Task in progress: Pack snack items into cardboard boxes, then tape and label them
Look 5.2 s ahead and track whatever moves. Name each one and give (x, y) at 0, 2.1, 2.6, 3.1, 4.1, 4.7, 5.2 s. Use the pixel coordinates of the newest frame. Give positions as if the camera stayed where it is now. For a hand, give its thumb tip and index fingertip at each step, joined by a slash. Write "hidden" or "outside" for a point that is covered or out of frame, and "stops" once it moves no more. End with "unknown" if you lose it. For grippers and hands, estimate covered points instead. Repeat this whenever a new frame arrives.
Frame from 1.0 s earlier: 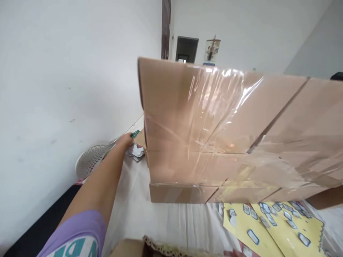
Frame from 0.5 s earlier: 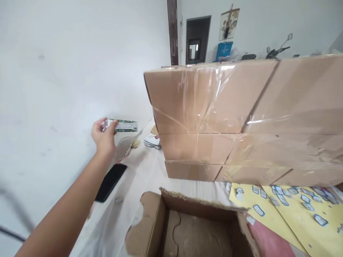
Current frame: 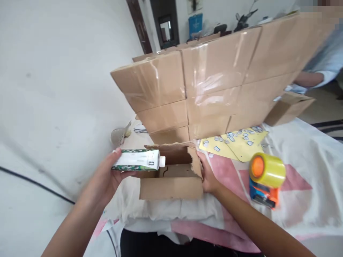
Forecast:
small cardboard box with tape-covered flaps: (171, 171) (170, 175) (170, 176) (169, 176) (176, 177) (178, 173) (175, 174)
right hand: (190, 185)/(197, 153) (191, 195)/(195, 153) (191, 195)/(195, 153) (190, 187)/(195, 156) (194, 188)/(197, 149) (205, 181)/(197, 167) (218, 169)/(214, 157)

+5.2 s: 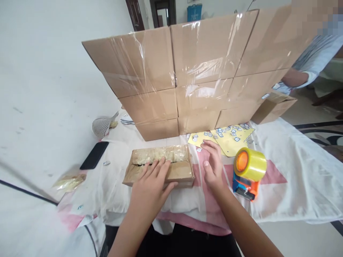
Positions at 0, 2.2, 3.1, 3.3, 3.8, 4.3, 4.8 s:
orange and blue tape dispenser with yellow roll: (249, 173) (257, 206) (236, 163) (229, 158) (226, 162) (214, 160) (218, 159)
left hand: (173, 179)/(171, 163) (254, 245)/(250, 205) (241, 193)/(229, 168) (236, 184)/(228, 171) (238, 199)/(240, 197) (227, 194)/(227, 190) (233, 207)/(234, 198)

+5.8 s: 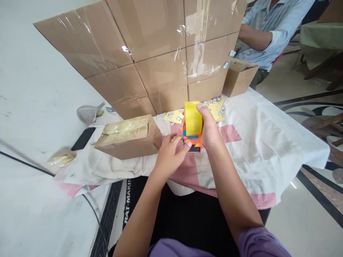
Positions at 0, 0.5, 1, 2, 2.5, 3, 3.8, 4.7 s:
orange and blue tape dispenser with yellow roll: (192, 126) (188, 127) (185, 127) (186, 128) (238, 138) (224, 134) (210, 129) (210, 129)
strip of clear tape: hidden hidden (187, 159) (176, 173) (56, 195) (88, 161) (71, 171) (100, 136)
left hand: (189, 143)/(188, 138) (184, 147)/(187, 148) (187, 160)/(189, 158) (171, 175)/(177, 174) (42, 187)/(46, 186) (80, 162)/(91, 166) (110, 191)/(111, 191) (96, 148)/(106, 155)

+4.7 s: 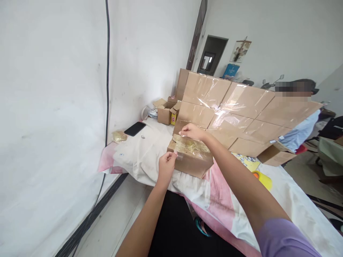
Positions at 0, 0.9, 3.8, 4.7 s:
small cardboard box with tape-covered flaps: (190, 155) (190, 155) (180, 155) (183, 154)
left hand: (176, 152)/(176, 160) (174, 150)/(174, 158) (174, 158)/(171, 155) (175, 160)/(176, 155)
right hand: (179, 134)/(184, 137) (179, 131)/(183, 135) (245, 160)/(244, 162) (220, 157)/(216, 157)

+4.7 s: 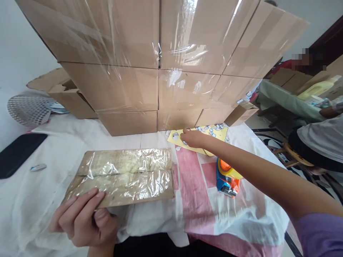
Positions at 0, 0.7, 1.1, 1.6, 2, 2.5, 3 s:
small cardboard box with tape-covered flaps: (123, 177) (124, 174) (124, 176) (126, 175) (130, 176) (132, 176) hidden
small white and blue label sticker: hidden hidden hidden (172, 164) (171, 174) stops
right hand: (188, 141)/(183, 141) (190, 153)/(186, 152) (188, 145)/(187, 146) (171, 166)/(174, 167) (173, 168)/(175, 174) (171, 172)/(170, 174) (173, 173)/(169, 171)

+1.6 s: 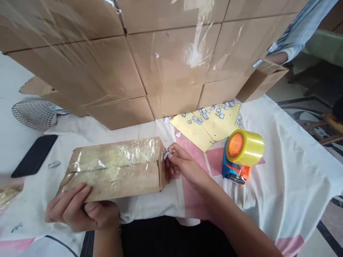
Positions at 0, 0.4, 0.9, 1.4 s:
small white and blue label sticker: (167, 155) (166, 165) stops
right hand: (165, 157)/(170, 157) (169, 159)/(170, 165) (168, 163)/(166, 165) (169, 164)/(164, 162)

